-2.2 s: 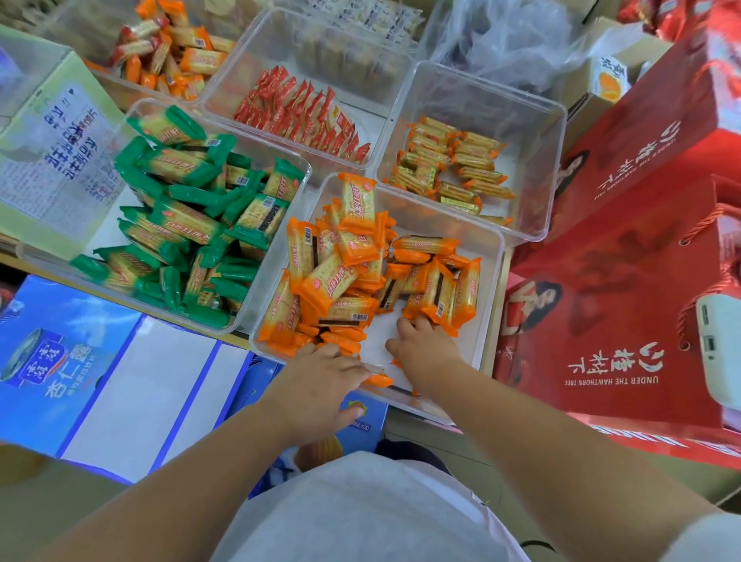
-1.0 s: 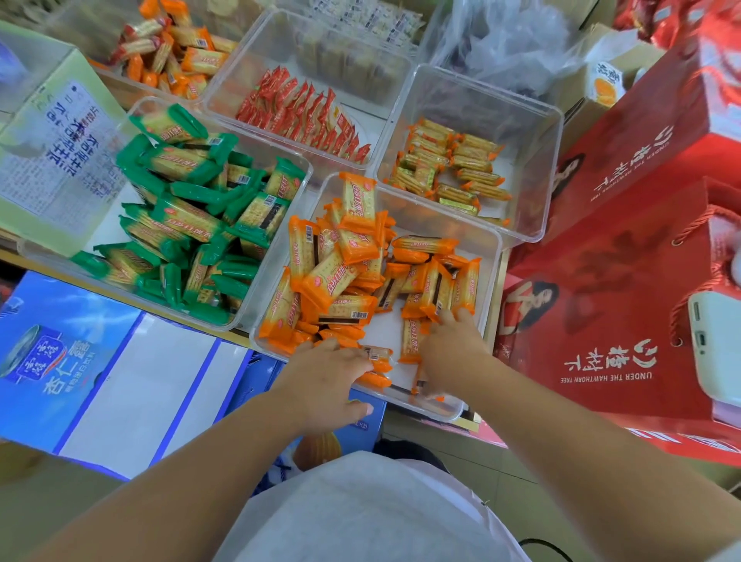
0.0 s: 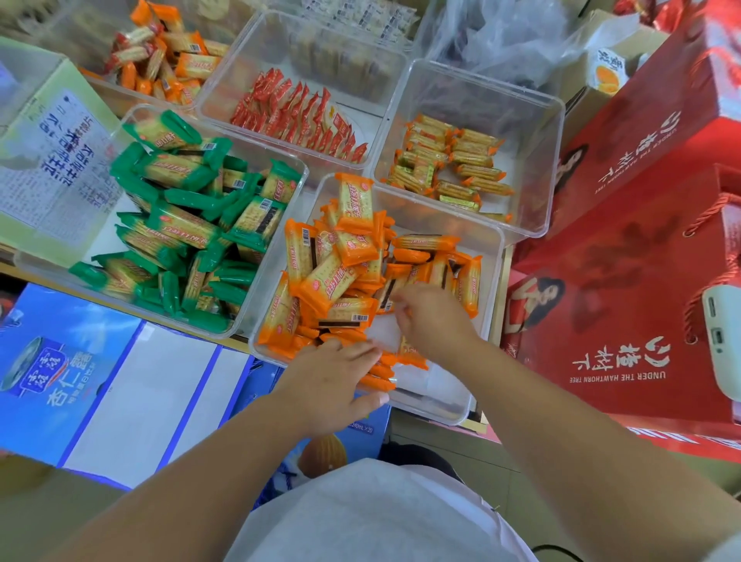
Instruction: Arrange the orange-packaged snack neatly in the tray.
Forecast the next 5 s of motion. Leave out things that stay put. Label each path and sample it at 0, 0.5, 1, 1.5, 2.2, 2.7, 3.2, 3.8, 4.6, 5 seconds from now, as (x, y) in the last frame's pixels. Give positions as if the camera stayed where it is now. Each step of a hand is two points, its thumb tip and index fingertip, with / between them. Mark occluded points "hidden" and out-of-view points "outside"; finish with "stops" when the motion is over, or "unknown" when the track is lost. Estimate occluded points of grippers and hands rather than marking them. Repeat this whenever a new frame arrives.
orange snack packet: (389, 290) (384, 307) (387, 316) (389, 317) (381, 340) (383, 342) (383, 342) hidden hidden hidden
orange snack packet: hidden hidden hidden (407, 288) (407, 288) (407, 288) (395, 293) (388, 330) stops
left hand: (388, 388)/(381, 339) (384, 391)/(379, 343) (385, 392)/(379, 346) (384, 393)/(379, 346) (385, 394)/(377, 321) (386, 392)/(378, 333) (385, 393)/(378, 337) (387, 394)/(382, 335) (388, 402)/(377, 320) (394, 403)/(381, 323)
right hand: (402, 306)/(392, 297) (405, 293)/(385, 260) (398, 325)/(388, 295) (387, 340)/(379, 310) (384, 345)/(372, 331) (417, 297)/(406, 281) (412, 303)/(407, 301) (377, 334)/(375, 315) (386, 310)/(384, 261) (386, 302)/(384, 267)

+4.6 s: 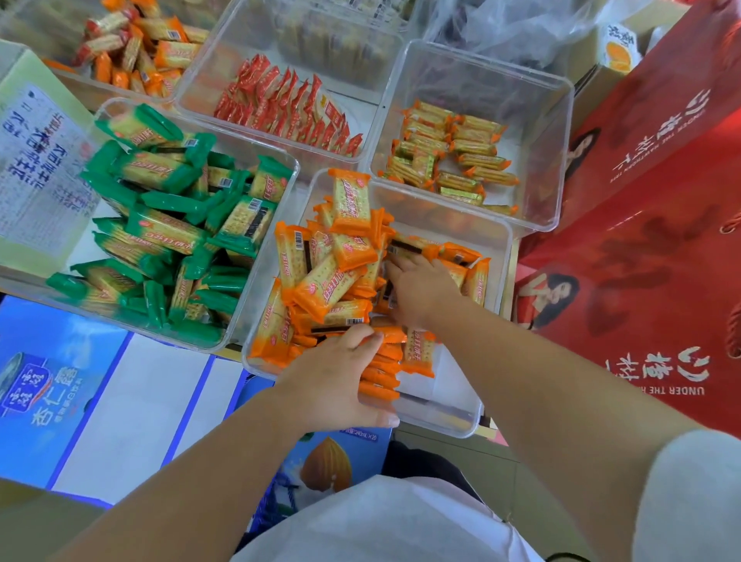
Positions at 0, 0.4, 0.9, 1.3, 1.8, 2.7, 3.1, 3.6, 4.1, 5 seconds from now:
orange snack packet with barcode: hidden hidden (415, 320) (388, 317) (395, 327) hidden hidden hidden hidden hidden
orange snack packet with dark stripe: hidden hidden (393, 305) (407, 310) (423, 315) (401, 292) (391, 309) (397, 312) (397, 312) hidden
orange snack packet: (476, 280) (476, 280) (476, 280) (476, 280) (476, 280) (476, 280) (476, 280) (418, 299) (416, 292) (412, 287)
left hand: (397, 416)/(382, 325) (403, 418)/(386, 328) (402, 419)/(387, 327) (403, 422)/(389, 321) (408, 423)/(395, 320) (407, 425)/(395, 320) (411, 424)/(396, 322) (422, 414)/(393, 311) stops
right hand: (390, 312)/(387, 259) (389, 303)/(387, 265) (404, 286)/(398, 260) (389, 326)/(382, 301) (428, 310)/(433, 287) (412, 289)/(405, 274) (402, 302)/(389, 300) (431, 286)/(407, 268) (421, 306)/(417, 298) (400, 298)/(407, 266)

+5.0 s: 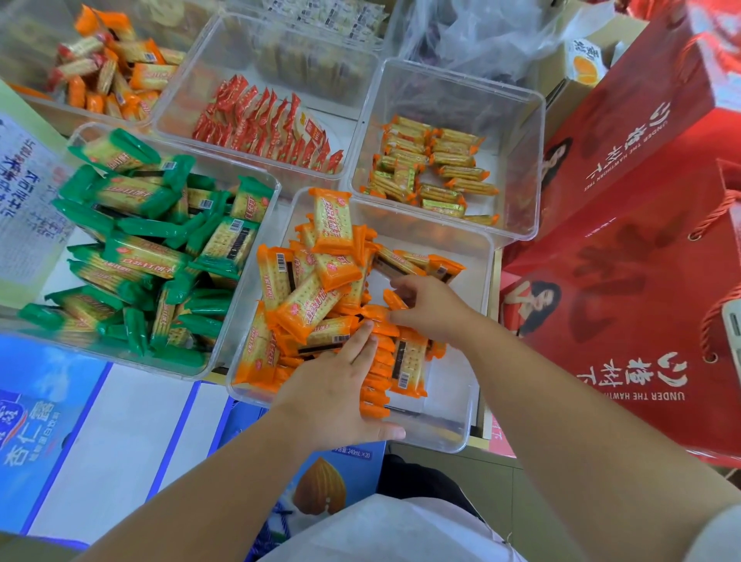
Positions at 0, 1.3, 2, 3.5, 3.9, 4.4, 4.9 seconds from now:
orange snack packet: (397, 263) (392, 263) (388, 285) (392, 303) (392, 303) hidden hidden
orange snack packet: (412, 260) (412, 260) (412, 260) (412, 260) (412, 260) (417, 260) (388, 268)
left hand: (404, 431)/(377, 329) (404, 430)/(377, 330) (407, 432)/(378, 330) (397, 350)/(397, 296) (393, 347)/(400, 293) stops
right hand: (384, 313)/(390, 280) (413, 280)/(413, 268) (396, 293)/(401, 287) (403, 363)/(416, 305) (404, 362)/(420, 326) (434, 276)/(430, 249) (379, 281)/(386, 252)

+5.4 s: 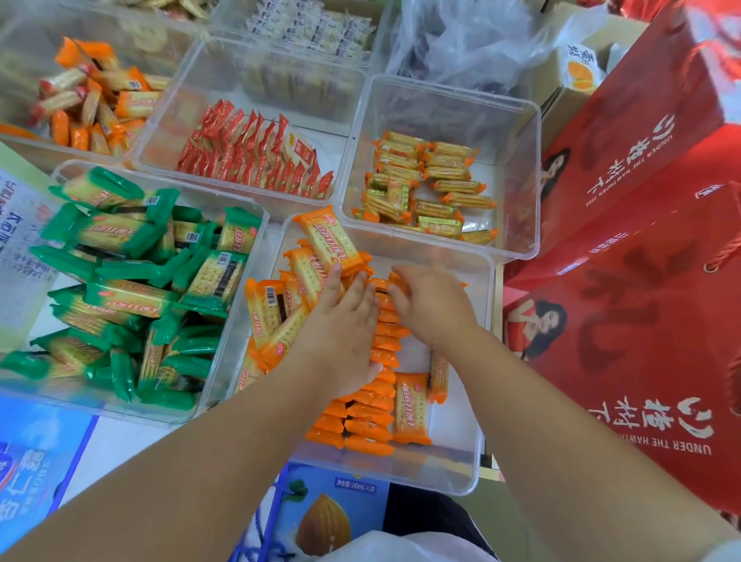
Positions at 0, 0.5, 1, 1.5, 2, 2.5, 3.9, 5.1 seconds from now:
orange snack packet with dark stripe: (427, 292) (408, 296) (399, 282) (389, 276) (382, 278) stops
orange snack packet: hidden hidden (421, 337) (421, 337) (421, 337) (425, 297) (389, 266) (382, 264)
left hand: (387, 353)/(381, 285) (387, 356)/(380, 288) (394, 354)/(381, 289) (395, 354)/(381, 285) (397, 352)/(387, 269) (395, 353)/(387, 270) (307, 357)/(244, 302) (309, 423)/(238, 360)
right hand: (393, 286)/(395, 267) (433, 310)/(426, 298) (402, 304)/(400, 269) (398, 283)/(389, 262) (428, 310)/(437, 301) (415, 292)/(431, 296) (396, 261)/(386, 279) (395, 318)/(382, 334)

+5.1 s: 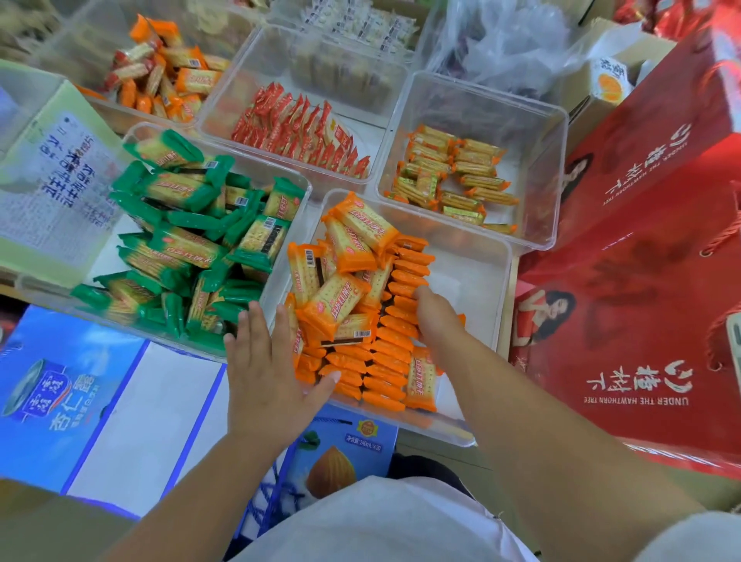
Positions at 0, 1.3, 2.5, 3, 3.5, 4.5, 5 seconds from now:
orange snack packet with red logo: (332, 302) (332, 302) (332, 302) (332, 302) (332, 302) (344, 347) (338, 367)
orange snack packet with barcode: (304, 273) (304, 273) (304, 273) (304, 273) (304, 273) (316, 288) (310, 300)
orange snack packet: (423, 381) (423, 381) (416, 393) (419, 380) (415, 401) (422, 413) (422, 413)
orange snack packet: (449, 350) (449, 350) (434, 400) (435, 405) (420, 394) hidden hidden
left hand: (335, 369)/(277, 308) (322, 374)/(281, 313) (322, 368)/(280, 308) (326, 366)/(279, 305) (328, 373)/(281, 302) (346, 372)/(327, 357) (325, 346)/(303, 302)
right hand: (417, 291)/(402, 306) (417, 263)/(420, 268) (412, 379)/(409, 366) (412, 373)/(422, 369) (410, 412)/(412, 375) (348, 380)/(346, 305) (342, 366)/(353, 362)

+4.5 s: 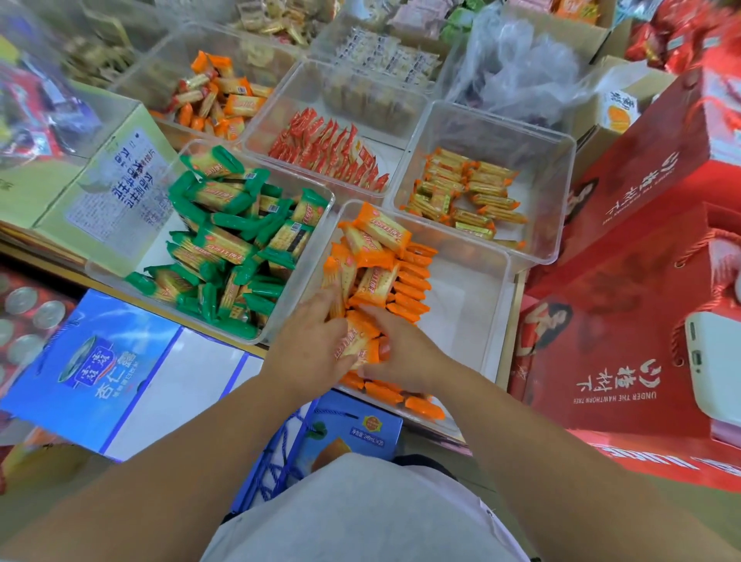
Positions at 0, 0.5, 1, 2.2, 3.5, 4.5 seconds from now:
orange snack packet with red logo: (353, 340) (347, 357) (344, 360) (360, 339) (489, 329) (417, 357)
orange snack packet with barcode: (332, 285) (326, 295) (333, 317) stops
left hand: (353, 362)/(338, 347) (336, 337)/(319, 297) (341, 350)/(315, 310) (363, 343)/(357, 315) (428, 361)/(431, 347) (423, 400)/(427, 388)
right hand: (355, 369)/(358, 303) (351, 355)/(360, 354) (348, 366)/(367, 349) (366, 364)/(370, 320) (487, 340)/(529, 309) (435, 360)/(431, 338)

